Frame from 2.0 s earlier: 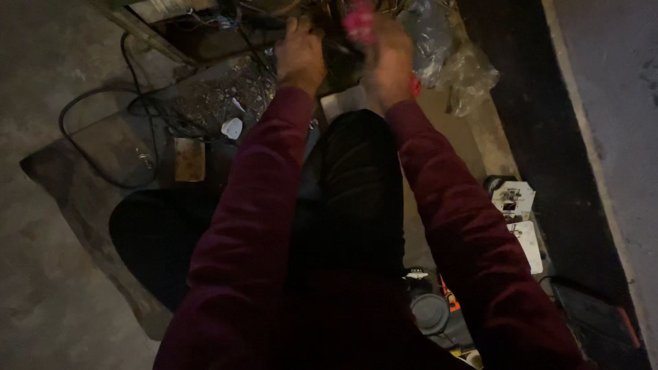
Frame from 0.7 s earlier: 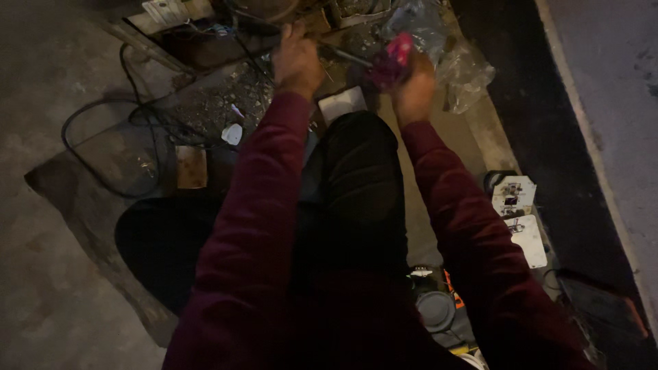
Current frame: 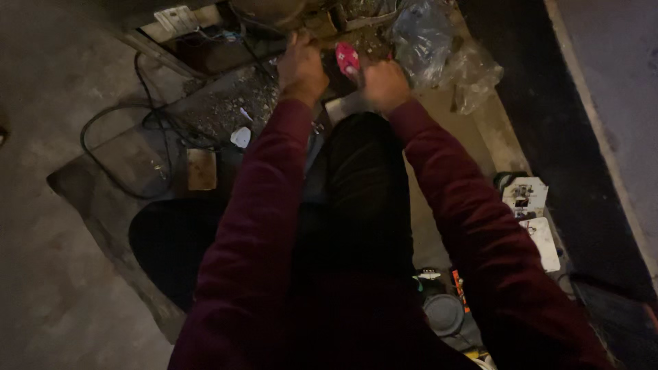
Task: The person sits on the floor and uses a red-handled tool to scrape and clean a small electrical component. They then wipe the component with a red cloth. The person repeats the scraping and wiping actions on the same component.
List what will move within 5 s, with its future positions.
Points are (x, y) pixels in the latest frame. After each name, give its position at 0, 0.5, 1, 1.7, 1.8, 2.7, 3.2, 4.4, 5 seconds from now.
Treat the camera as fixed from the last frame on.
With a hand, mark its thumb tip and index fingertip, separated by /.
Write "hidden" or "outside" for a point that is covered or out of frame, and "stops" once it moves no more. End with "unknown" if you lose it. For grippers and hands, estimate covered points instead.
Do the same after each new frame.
red patterned cloth: (349, 60) (344, 69) (332, 82) (414, 78) (388, 85) (386, 88) (378, 105) (390, 85) (409, 43)
dark cylindrical component on a thin tube: (333, 63) (325, 69) (314, 77) (346, 89) (347, 90) (346, 87) (348, 89) stops
left hand: (318, 70)/(318, 45) (315, 79)/(315, 50) (303, 87)/(310, 68) (338, 97)/(335, 71) (347, 97)/(336, 71) (353, 96)/(339, 74) (355, 95)/(339, 73) (359, 94)/(344, 77) (361, 111)/(342, 81)
right hand: (350, 84)/(367, 75) (339, 70)/(361, 94) (322, 97)/(343, 104) (462, 34)/(439, 36) (419, 58)/(397, 62) (399, 70)/(386, 63) (394, 82)/(382, 77) (414, 64)/(397, 60) (448, 3)/outside

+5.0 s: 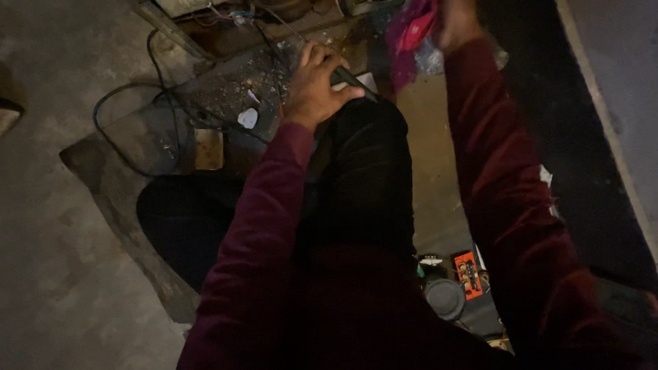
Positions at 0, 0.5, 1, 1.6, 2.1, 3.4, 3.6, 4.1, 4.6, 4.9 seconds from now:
red patterned cloth: (411, 33) (411, 39) (383, 98) (386, 94) (371, 95) (357, 104) (367, 105) (363, 106) (367, 106) (369, 111)
left hand: (362, 96)/(344, 67) (358, 97)/(341, 69) (357, 96)/(343, 67) (359, 93)/(344, 65) (362, 88)/(345, 62) (360, 82)/(341, 57) (359, 83)/(341, 59) (361, 85)/(343, 62) (361, 83)/(344, 58) (355, 77)/(345, 54)
right hand: outside (436, 2)/outside (394, 79)/(386, 74) (401, 88)/(400, 81) (397, 81)/(390, 76) (380, 77)/(361, 92) (393, 81)/(373, 82) (388, 85)/(370, 92) (383, 75)/(370, 88) (393, 72)/(377, 71)

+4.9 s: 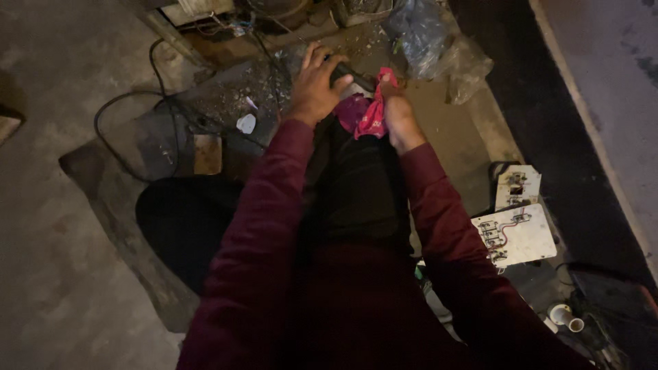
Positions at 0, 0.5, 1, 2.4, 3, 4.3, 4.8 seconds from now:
red patterned cloth: (367, 111) (396, 43) (378, 12) outside outside (404, 23) (410, 41)
dark cylindrical component on a thin tube: (352, 75) outside outside hidden hidden hidden outside
left hand: (353, 77)/(343, 55) (351, 30)/outside (327, 25)/outside (344, 23)/outside (350, 28)/outside (324, 23)/outside (336, 18)/outside
right hand: (390, 74)/(375, 73) outside outside outside outside (401, 5)/(399, 14) (426, 19)/(432, 20)

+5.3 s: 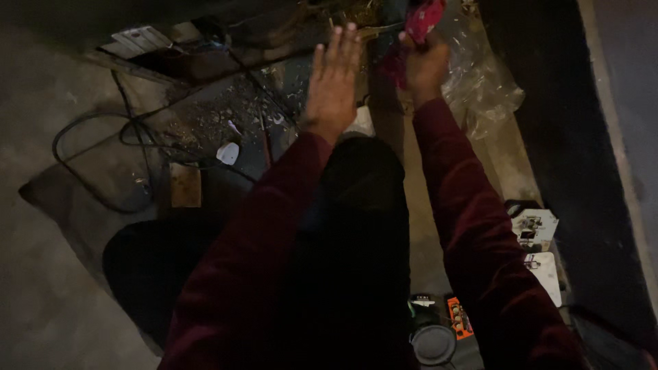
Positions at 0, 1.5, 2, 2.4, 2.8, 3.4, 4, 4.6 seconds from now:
red patterned cloth: (413, 33) (323, 139) (248, 191) (249, 194) (249, 168) (236, 186) (320, 245) (320, 245)
dark cylindrical component on a thin tube: (368, 33) (339, 11) hidden hidden hidden hidden hidden (368, 19)
red-handled screwdriver: (267, 149) (267, 149) (265, 210) (269, 202) (272, 186) (266, 202) (336, 249) (436, 177)
left hand: (331, 83)/(355, 32) (325, 141)/(316, 114) (254, 169)/(253, 154) (267, 181)/(252, 169) (290, 186)/(278, 180) (271, 177)/(269, 185) (330, 237)/(316, 209) (341, 87)/(339, 25)
right hand: (404, 36)/(409, 34) (320, 134)/(316, 124) (279, 199)/(272, 174) (280, 178)/(279, 168) (285, 175)/(284, 165) (275, 178)/(261, 172) (336, 217)/(334, 201) (435, 137)/(436, 119)

